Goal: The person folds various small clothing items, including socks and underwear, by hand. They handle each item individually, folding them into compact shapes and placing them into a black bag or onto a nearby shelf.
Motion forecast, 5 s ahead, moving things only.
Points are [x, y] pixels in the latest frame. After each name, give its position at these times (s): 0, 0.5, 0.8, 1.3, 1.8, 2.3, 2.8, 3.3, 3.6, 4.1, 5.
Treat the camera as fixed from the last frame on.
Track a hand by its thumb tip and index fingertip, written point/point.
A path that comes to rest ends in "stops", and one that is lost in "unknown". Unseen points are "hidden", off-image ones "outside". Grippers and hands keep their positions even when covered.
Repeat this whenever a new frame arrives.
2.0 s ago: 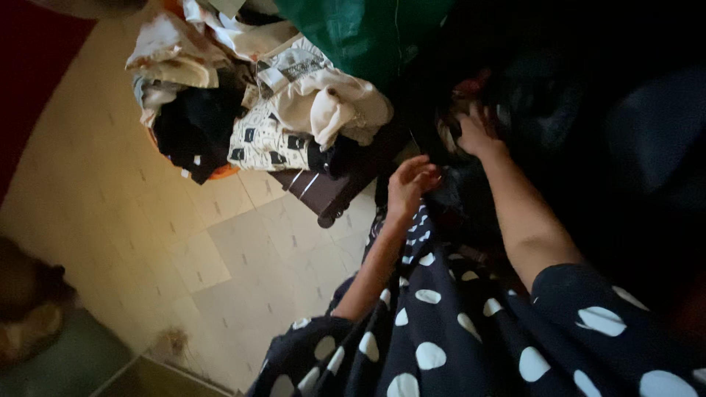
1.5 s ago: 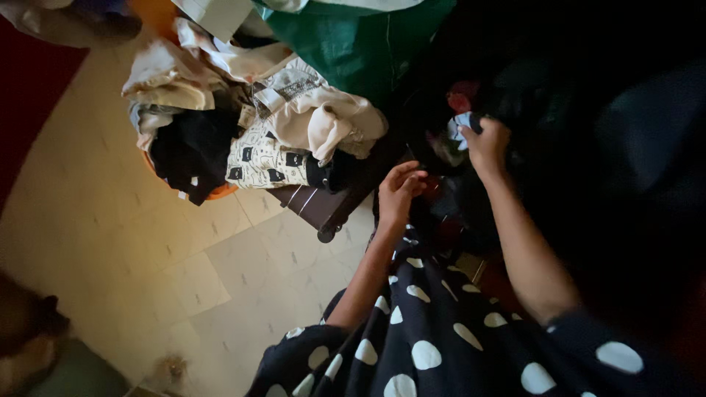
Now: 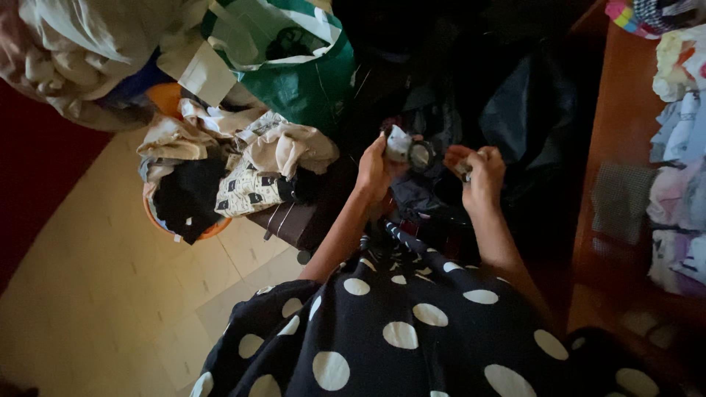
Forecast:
grey and white small socks: [407, 149] [397, 140] [367, 143] [406, 141] [429, 147] [437, 157] [432, 139] [440, 132] [455, 127] [520, 51] outside
checkered knit hat with rainbow trim: [653, 13] [653, 13] [653, 13] [653, 13] [653, 13] [653, 13] [653, 13] [653, 13] [653, 13] [653, 13] outside
left hand: [380, 136]/[403, 134] [364, 127]/[386, 130] [331, 142]/[351, 136] [388, 135]/[376, 132] [409, 142]/[415, 142] [431, 156]/[424, 147] [424, 138]/[418, 142] [440, 138]/[433, 138] [456, 136]/[448, 134] [524, 97]/[527, 84] outside
right hand: [469, 157]/[476, 152] [417, 135]/[419, 136] [404, 118]/[403, 123] [411, 139]/[415, 145] [420, 150]/[425, 159] [443, 151]/[441, 153] [429, 152]/[431, 139] [443, 131]/[453, 133] [449, 129]/[457, 136] [528, 64]/[517, 69] outside

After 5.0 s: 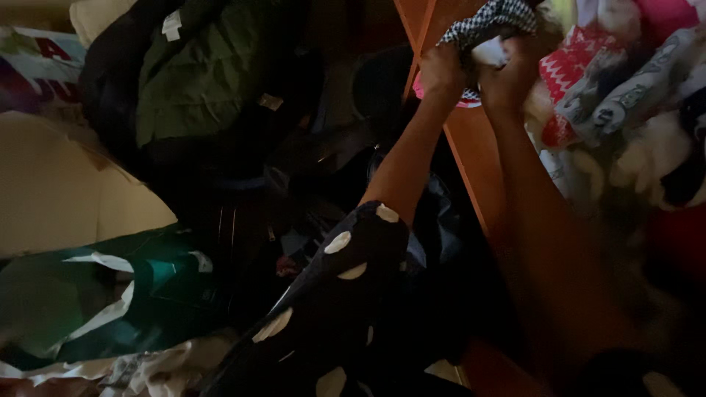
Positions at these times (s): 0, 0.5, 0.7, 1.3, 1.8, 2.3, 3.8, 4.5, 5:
grey and white small socks: [490, 52] [503, 46] [509, 43] [500, 38] stops
lilac and pink sock pair: [287, 266] [287, 266] [287, 266] [287, 266] [287, 266] [302, 267] outside outside [319, 394]
checkered knit hat with rainbow trim: [483, 46] [491, 43] [500, 47] [473, 74] stops
left hand: [456, 55]/[447, 52] [476, 57]/[476, 48] [461, 64]/[456, 53] [317, 264]/[318, 253] [276, 387]/[275, 372] [256, 388]/[258, 372] outside outside outside
right hand: [481, 57]/[496, 48] [513, 33]/[531, 14] [498, 59]/[500, 41] [374, 208]/[372, 195] [304, 330]/[298, 329] [294, 271]/[297, 260] outside outside [325, 387]/[322, 381]

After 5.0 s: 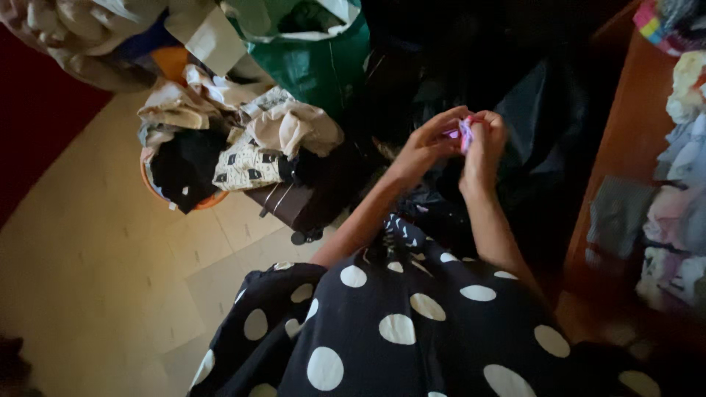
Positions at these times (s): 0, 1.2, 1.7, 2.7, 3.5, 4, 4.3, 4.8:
lilac and pink sock pair: [466, 132] [437, 139] [436, 135] [436, 130] [434, 125] [483, 122] [498, 101] outside
left hand: [456, 147]/[463, 108] [428, 130]/[424, 124] [428, 123]/[430, 119] [432, 129]/[433, 120] [439, 131]/[444, 121] [491, 136]/[496, 126] [502, 126]/[498, 108] [426, 141]/[424, 136]
right hand: [481, 122]/[478, 120] [430, 140]/[442, 124] [430, 131]/[443, 127] [434, 145]/[443, 139] [453, 139]/[463, 145] [488, 132]/[505, 121] [519, 117]/[513, 100] outside

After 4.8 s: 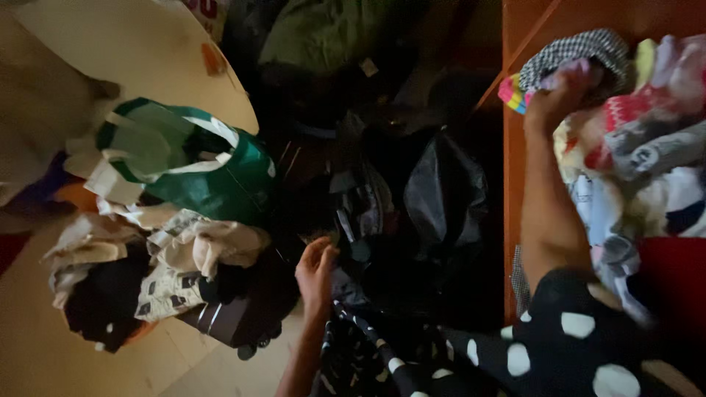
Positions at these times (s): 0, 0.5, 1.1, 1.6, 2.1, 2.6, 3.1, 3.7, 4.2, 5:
lilac and pink sock pair: [574, 75] hidden hidden hidden hidden hidden hidden hidden hidden [640, 77]
clear zip bag with red seal and green label: [314, 238] [314, 238] [314, 238] [325, 217] [280, 270] [262, 264] [258, 252] [260, 250] [350, 255] outside
left hand: [328, 248]/[327, 240] [316, 272]/[318, 268] [290, 296]/[293, 290] [280, 301]/[283, 293] [271, 283]/[273, 269] [253, 280]/[255, 273] [246, 266]/[250, 259] [264, 264]/[260, 262] [326, 271]/[325, 253] outside
right hand: [555, 74]/[568, 57] [528, 113]/[530, 101] [354, 216]/[345, 213] [327, 227]/[327, 229] [288, 259]/[290, 252] [322, 211]/[327, 202] [324, 207]/[327, 201] [260, 263]/[271, 254] [362, 279]/[364, 274] outside

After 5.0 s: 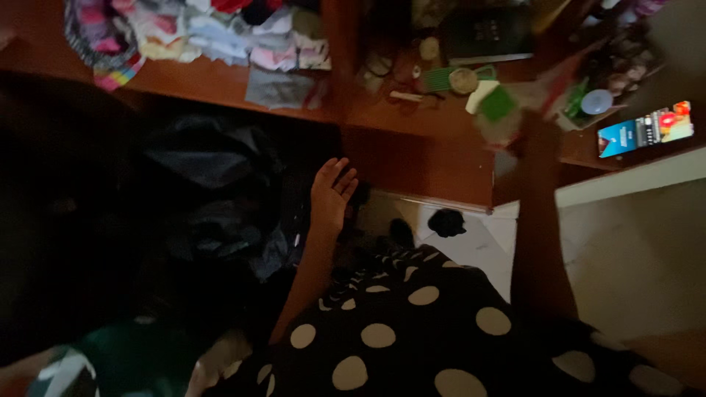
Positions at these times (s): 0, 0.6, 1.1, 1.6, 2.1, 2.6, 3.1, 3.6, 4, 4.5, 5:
clear zip bag with red seal and green label: [521, 101] [624, 80] [608, 84] hidden hidden hidden hidden hidden hidden hidden hidden
black and red travel bag: [226, 210] [226, 210] [226, 210] [226, 210] [226, 210] [278, 228] [271, 232] [267, 234] [276, 234] [284, 224] [294, 228]
left hand: [336, 166]/[335, 158] [410, 133]/[410, 129] [397, 142]/[395, 140] [339, 159]/[345, 159] [278, 277]/[289, 272] [278, 311]/[278, 306] [281, 284]/[258, 283] [280, 278]/[262, 276] [294, 256]/[253, 272] [271, 243]/[257, 234] [310, 254]/[307, 245]
right hand: [528, 106]/[526, 107] [652, 70]/[662, 69] [649, 60]/[663, 56] [524, 61]/[528, 51] [302, 227]/[299, 226] [259, 239]/[264, 229] [268, 234]/[271, 222] [248, 237]/[269, 227] [232, 224]/[233, 226] [299, 245]/[315, 233] [313, 235]/[319, 230]

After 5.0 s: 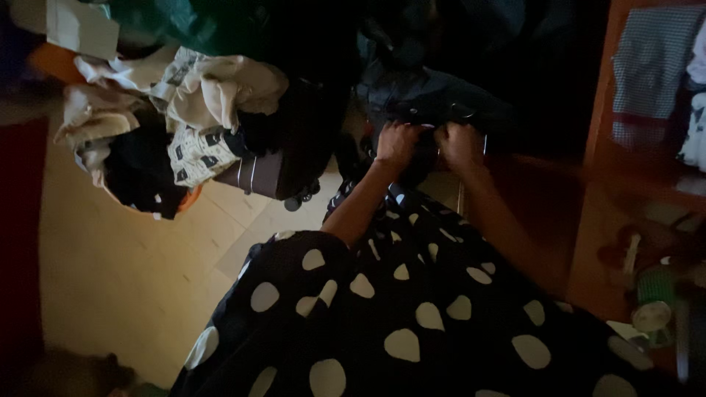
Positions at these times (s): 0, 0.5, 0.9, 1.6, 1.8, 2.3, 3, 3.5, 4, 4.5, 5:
bright pink patterned sock: hidden [405, 113] [405, 113] [405, 113] [405, 113] [405, 113] [415, 114] [407, 126] [350, 165] [361, 172] [342, 252]
bright pink patterned sock: hidden [426, 112] [426, 112] [426, 112] [426, 112] [426, 112] hidden hidden [419, 119] [420, 131] [394, 147]
black and red travel bag: [436, 94] [438, 89] [433, 65] [443, 48] [439, 52] [431, 82] [414, 68] [418, 78] stops
left hand: [414, 136]/[423, 127] [414, 142]/[416, 137] [415, 143]/[421, 138] [414, 145]/[425, 126] [420, 148]/[422, 129] [416, 164]/[422, 150] [406, 160]/[420, 141] [410, 138]/[412, 127] [359, 142]/[368, 144] [367, 145]/[386, 138] [394, 128]/[393, 99]
right hand: [439, 132]/[446, 136] [490, 132]/[495, 132] [469, 107]/[464, 123] [463, 113]/[456, 110] [455, 126]/[460, 120] [458, 113]/[457, 113] [436, 111]/[432, 114] [436, 129]/[428, 123] [433, 121]/[439, 108] [456, 123]/[454, 107] [399, 142]/[403, 116]

